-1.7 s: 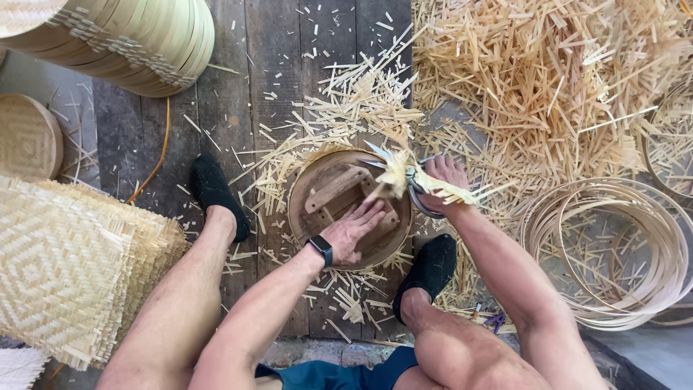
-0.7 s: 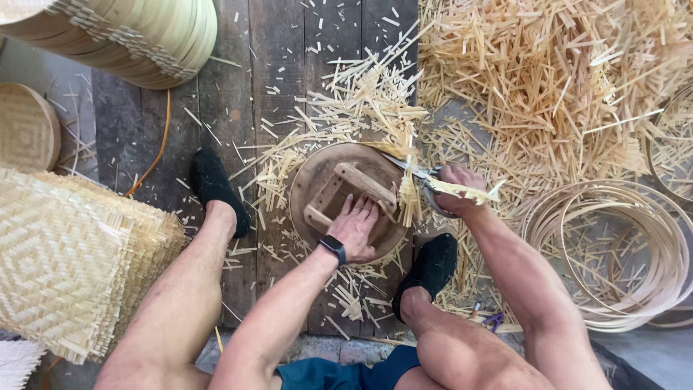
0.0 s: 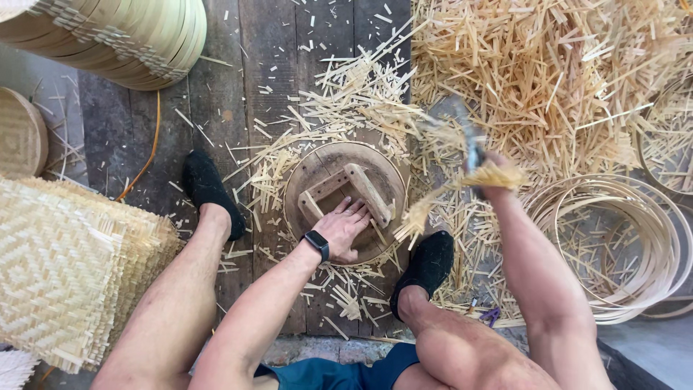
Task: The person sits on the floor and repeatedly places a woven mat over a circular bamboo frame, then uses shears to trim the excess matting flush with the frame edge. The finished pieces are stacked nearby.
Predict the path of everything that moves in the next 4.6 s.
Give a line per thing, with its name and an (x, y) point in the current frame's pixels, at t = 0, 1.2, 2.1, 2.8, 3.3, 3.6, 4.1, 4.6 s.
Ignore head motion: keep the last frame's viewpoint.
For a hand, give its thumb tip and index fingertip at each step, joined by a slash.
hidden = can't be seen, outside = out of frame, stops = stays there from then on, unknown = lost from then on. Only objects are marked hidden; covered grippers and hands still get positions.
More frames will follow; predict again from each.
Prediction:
metal shears: (471, 146) (499, 179) (514, 161) stops
round wooden mold with feet: (344, 203) (366, 195) (367, 187) (378, 179) (391, 161) (390, 164) (406, 146) (520, 213)
round woven bamboo tray: (344, 204) (361, 198) (362, 190) (372, 180) (383, 162) (382, 164) (384, 132) (373, 122)
left hand: (353, 254)/(369, 211) (382, 150)/(380, 143) (350, 132)/(342, 130) (317, 168)/(316, 176) (364, 215)/(360, 214) (369, 218)/(366, 213) (367, 191)/(341, 171) (316, 135)/(319, 131)
right hand: (464, 165)/(468, 170) (489, 196)/(501, 198) (424, 199)/(424, 206) (436, 192)/(436, 198) (444, 185)/(448, 184) (445, 187)/(451, 188) (424, 136)/(418, 127) (573, 197)/(508, 173)

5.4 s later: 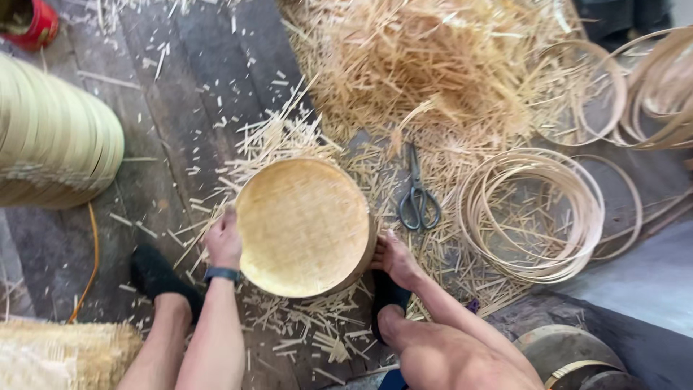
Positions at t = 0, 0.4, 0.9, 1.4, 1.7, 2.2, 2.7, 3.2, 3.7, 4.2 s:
round wooden mold with feet: (325, 244) (298, 245) (263, 247) stops
round woven bamboo tray: (302, 227) (281, 226) (89, 92) outside outside hidden hidden hidden hidden hidden
square woven bamboo mat: (49, 360) (49, 360) (49, 360) (49, 360) (49, 360) (49, 360) outside outside outside outside
left hand: (230, 208)/(233, 213) (363, 215)/(340, 195) (104, 199)/(106, 200) outside outside outside outside outside outside outside
right hand: (391, 230)/(364, 238) (378, 240)/(365, 247) (379, 238)/(368, 244) (381, 234)/(371, 242) (377, 233)/(368, 240) (353, 227)/(350, 240) (344, 245)/(346, 253) (346, 240)/(345, 245) (348, 236)/(343, 238) (349, 235)/(343, 236)

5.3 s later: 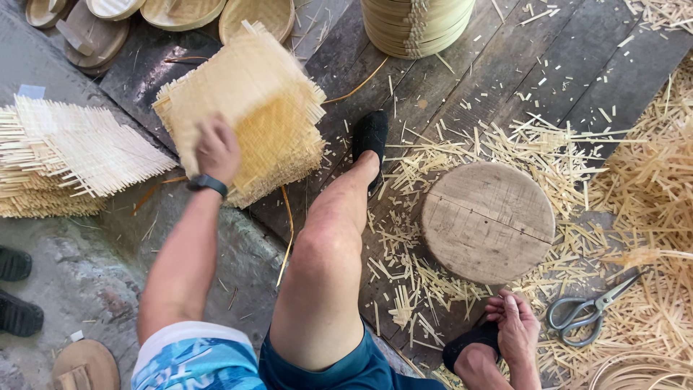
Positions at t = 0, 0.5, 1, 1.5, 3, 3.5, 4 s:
square woven bamboo mat: (238, 103) (532, 157) (483, 230) (487, 225) (469, 223) (463, 231) (463, 231)
thin bamboo hoop: hidden hidden hidden hidden outside outside (577, 284)
left hand: (223, 122)/(222, 123) (420, 223)/(431, 219) (419, 194)/(412, 185) (420, 202)/(416, 197) (424, 199)/(411, 166) (458, 181)/(440, 151) (515, 187)/(518, 206)
right hand: (510, 298)/(501, 291) (550, 303)/(530, 291) (517, 275)/(521, 271) (462, 257)/(482, 232) outside outside outside/(672, 372)

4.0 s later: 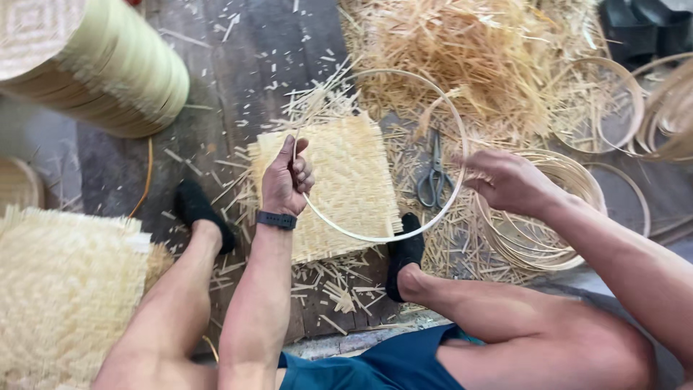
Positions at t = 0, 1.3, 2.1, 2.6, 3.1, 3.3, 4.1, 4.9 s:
square woven bamboo mat: (330, 186) (330, 186) (330, 186) (330, 186) (330, 186) (330, 186) (329, 198) (324, 202)
thin bamboo hoop: (380, 155) (325, 159) (314, 183) (320, 189) stops
left hand: (287, 137)/(306, 144) (242, 179)/(255, 184) (263, 208)/(254, 202) (270, 213)/(265, 210) (272, 213)/(266, 211) (280, 179)/(269, 168) (309, 134)/(311, 138) (289, 140)/(284, 152)
right hand: (464, 183)/(453, 153) (402, 144)/(399, 144) (369, 173)/(372, 167) (372, 176)/(378, 168) (374, 178)/(380, 172) (350, 192)/(357, 173) (324, 135)/(325, 134) (348, 135)/(351, 149)

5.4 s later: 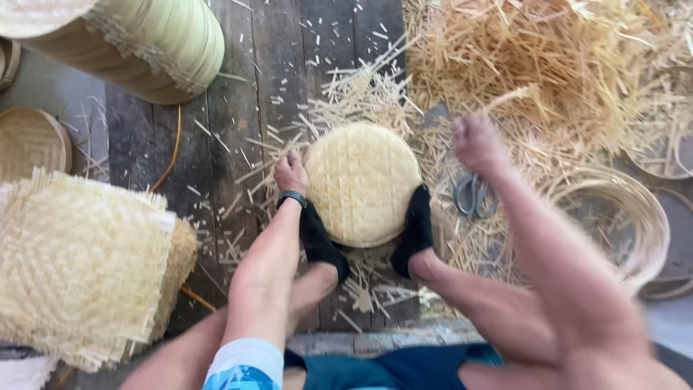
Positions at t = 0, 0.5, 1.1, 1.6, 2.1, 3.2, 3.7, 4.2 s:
metal shears: (476, 190) (476, 190) (476, 190) (479, 179) (456, 206) (438, 175) (439, 175) (430, 179)
round wooden mold with feet: hidden hidden (368, 178) (369, 189) (363, 188) (363, 191) (360, 193) (357, 198)
square woven bamboo mat: (361, 183) (364, 178) (368, 176) (369, 191) (363, 188) (361, 194) (357, 195) (356, 198)
left hand: (294, 149)/(295, 151) (295, 161)/(298, 180) (280, 159)/(301, 161) (382, 153)/(327, 172) (403, 191)/(368, 156) (392, 221)/(389, 168) (371, 234)/(397, 187) (407, 210)/(366, 181)
right hand: (453, 117)/(461, 121) (443, 183)/(445, 184) (443, 154)/(425, 158) (464, 211)/(490, 202) (451, 217)/(467, 210) (447, 181)/(460, 179) (443, 184)/(460, 178) (435, 191)/(455, 179)

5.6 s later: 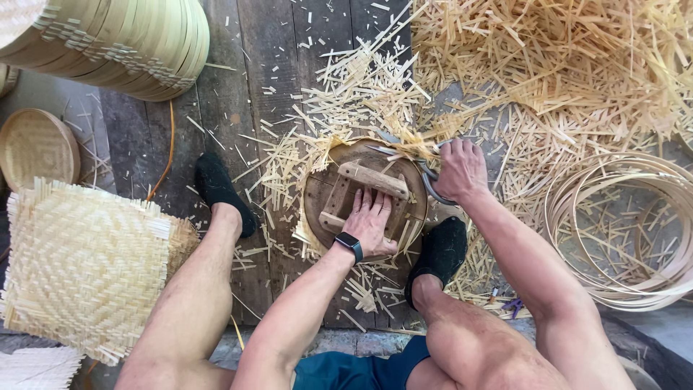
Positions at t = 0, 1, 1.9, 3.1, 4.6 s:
metal shears: (420, 160) (433, 169) (435, 168) (413, 161) (527, 133)
round wooden mold with feet: (364, 199) (352, 207) (351, 204) (349, 204) (359, 207)
thin bamboo hoop: (364, 200) (352, 208) (351, 205) (349, 205) (359, 209)
left hand: (394, 244)/(384, 191) (393, 206)/(340, 182) (378, 243)/(375, 185) (389, 231)/(359, 188) (375, 234)/(374, 222)
right hand: (437, 172)/(455, 154) (440, 186)/(460, 164) (441, 176)/(454, 160) (437, 162)/(444, 160) (500, 153)/(519, 165)

